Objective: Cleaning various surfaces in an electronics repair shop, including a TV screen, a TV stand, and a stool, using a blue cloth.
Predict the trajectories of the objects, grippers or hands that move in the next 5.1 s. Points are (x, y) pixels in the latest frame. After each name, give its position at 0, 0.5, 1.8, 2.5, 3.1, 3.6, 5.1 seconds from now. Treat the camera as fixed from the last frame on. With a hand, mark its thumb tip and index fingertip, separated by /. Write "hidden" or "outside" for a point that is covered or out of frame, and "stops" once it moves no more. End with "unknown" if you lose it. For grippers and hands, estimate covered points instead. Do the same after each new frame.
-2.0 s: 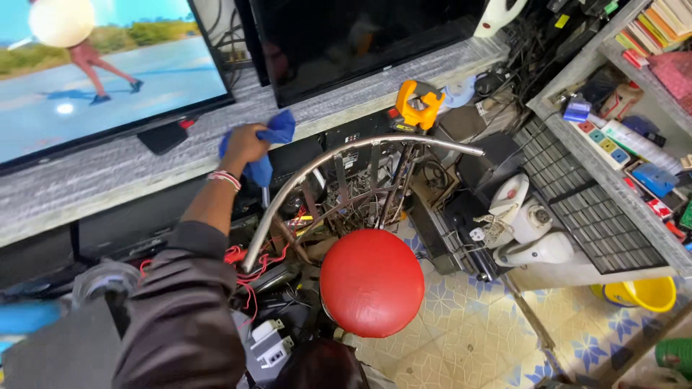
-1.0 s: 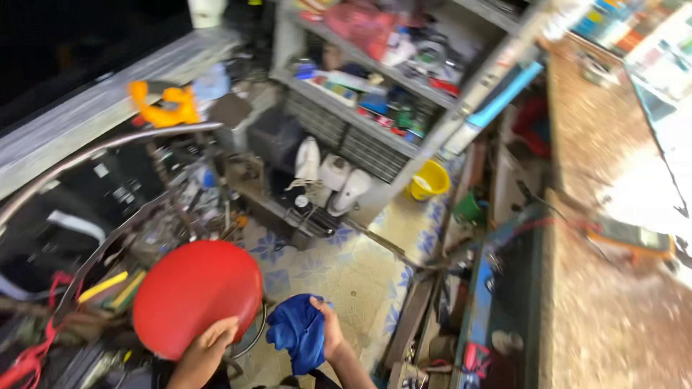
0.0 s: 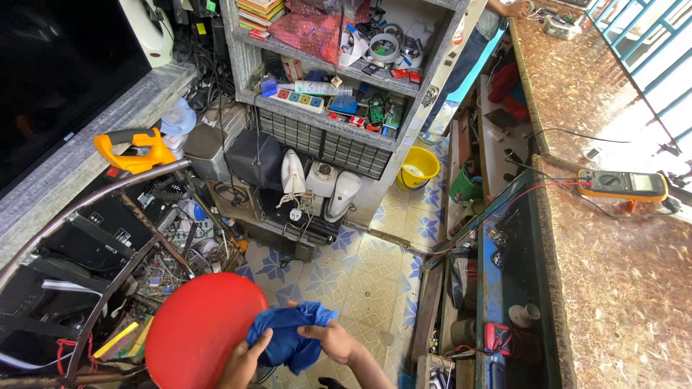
blue cloth: (288, 335) (273, 348) (266, 355) (287, 352) (292, 346) (244, 342) hidden
left hand: (269, 329)/(273, 326) (261, 331)/(251, 333) (235, 343)/(247, 343) (284, 356)/(274, 331) (263, 339)/(264, 340) (213, 337)/(230, 339) outside
right hand: (299, 330)/(288, 304) (291, 335)/(284, 330) (276, 346)/(273, 342) (295, 347)/(291, 340) (309, 342)/(308, 335) (309, 341)/(299, 343) unknown

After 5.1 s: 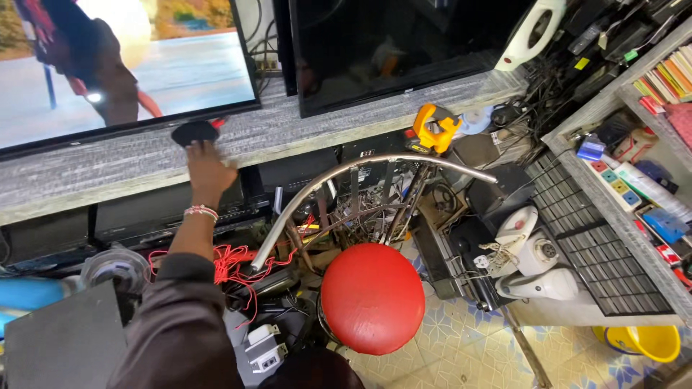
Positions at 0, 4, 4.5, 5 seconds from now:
blue cloth: hidden (359, 218) (273, 176) (266, 167)
small black TV box: (195, 134) (260, 141) stops
left hand: (235, 165)/(209, 144) (160, 124)/(172, 128) (174, 127)/(176, 125) (168, 126)/(168, 127)

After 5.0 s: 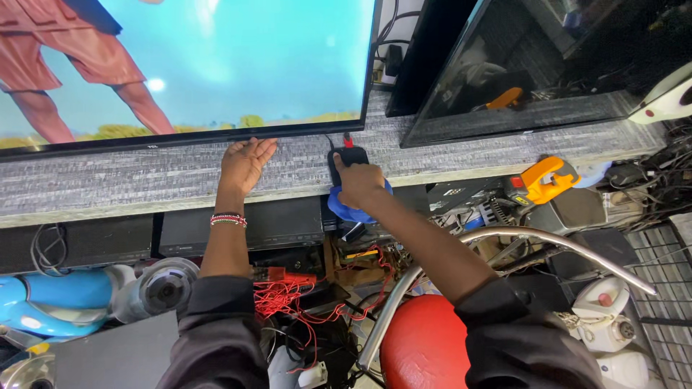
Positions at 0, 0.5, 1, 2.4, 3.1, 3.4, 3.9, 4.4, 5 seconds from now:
blue cloth: (355, 205) (381, 196) (331, 155) (300, 154) (289, 154) (275, 149) (235, 149) (267, 144) (314, 137)
small black TV box: (348, 164) (382, 154) (387, 158) stops
left hand: (255, 140)/(255, 143) (253, 142)/(255, 145) (253, 143)/(255, 146) (211, 149)/(206, 160) (183, 154)/(175, 149) (180, 154)/(175, 151) (179, 151)/(172, 147) stops
right hand: (343, 191)/(338, 158) (366, 178)/(374, 155) (317, 183)/(317, 153) (279, 164)/(281, 142) (287, 178)/(272, 146) (263, 182)/(257, 150) (242, 175)/(228, 152) (249, 189)/(259, 151) (293, 158)/(309, 139)

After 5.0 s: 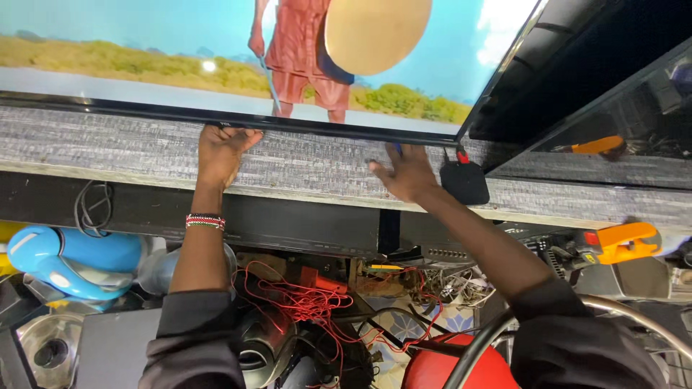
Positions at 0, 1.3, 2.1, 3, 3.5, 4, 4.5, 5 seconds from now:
blue cloth: (398, 148) (309, 160) (327, 178) (351, 189) (354, 190) (352, 189) stops
left hand: (250, 135)/(247, 128) (251, 132)/(248, 124) (261, 134)/(252, 126) (240, 139)/(240, 142) (220, 133)/(173, 127) (218, 125)/(173, 123) (223, 123)/(152, 112) (224, 127)/(155, 109)
right hand: (373, 167)/(388, 148) (312, 176)/(330, 142) (377, 188)/(359, 175) (391, 191)/(382, 179) (395, 189)/(383, 180) (393, 188)/(381, 180) (389, 185)/(379, 177) (387, 182)/(377, 170)

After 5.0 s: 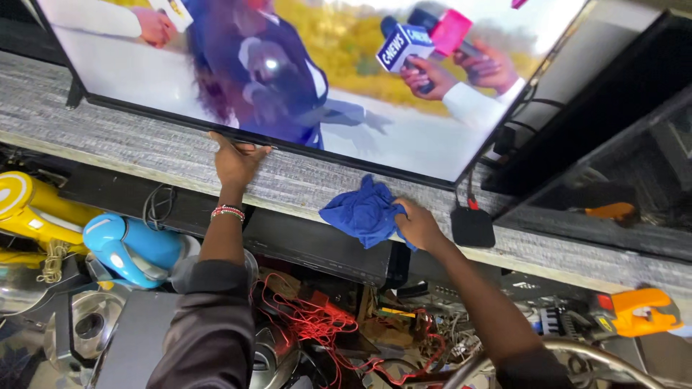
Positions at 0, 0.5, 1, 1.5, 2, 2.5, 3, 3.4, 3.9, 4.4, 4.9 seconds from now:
blue cloth: (364, 214) (371, 217) (374, 220) (324, 204) (259, 175) (363, 213) (445, 260) outside outside outside outside
left hand: (269, 153)/(220, 134) (278, 184)/(260, 172) (295, 216)/(265, 196) (270, 212)/(207, 163) (215, 195)/(206, 163) (244, 207)/(221, 168) outside/(407, 361) outside/(438, 368) outside/(454, 379) outside/(471, 385) outside
right hand: (398, 213)/(392, 203) (405, 222)/(406, 212) (392, 229)/(400, 200) (303, 222)/(311, 188) (246, 203)/(224, 180) (370, 223)/(361, 203) (462, 268)/(465, 229) outside outside outside (647, 367)/(651, 368)

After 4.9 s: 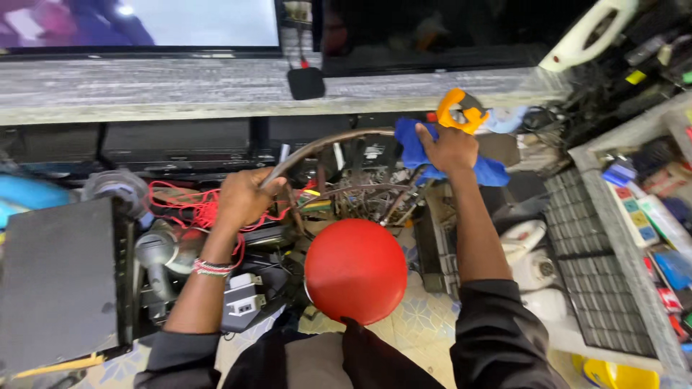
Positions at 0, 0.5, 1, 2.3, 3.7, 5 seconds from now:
blue cloth: (446, 155) (443, 158) (516, 194) (327, 145) (286, 178) (328, 155)
left hand: (282, 183)/(283, 176) (278, 180)/(282, 180) (283, 179)/(286, 173) (271, 161)/(271, 170) (276, 168)/(258, 152) (276, 181)/(271, 177)
right hand: (416, 128)/(432, 136) (440, 161)/(468, 142) (538, 156)/(535, 165) (342, 129)/(342, 124) (264, 189)/(292, 175) (323, 145)/(321, 132)

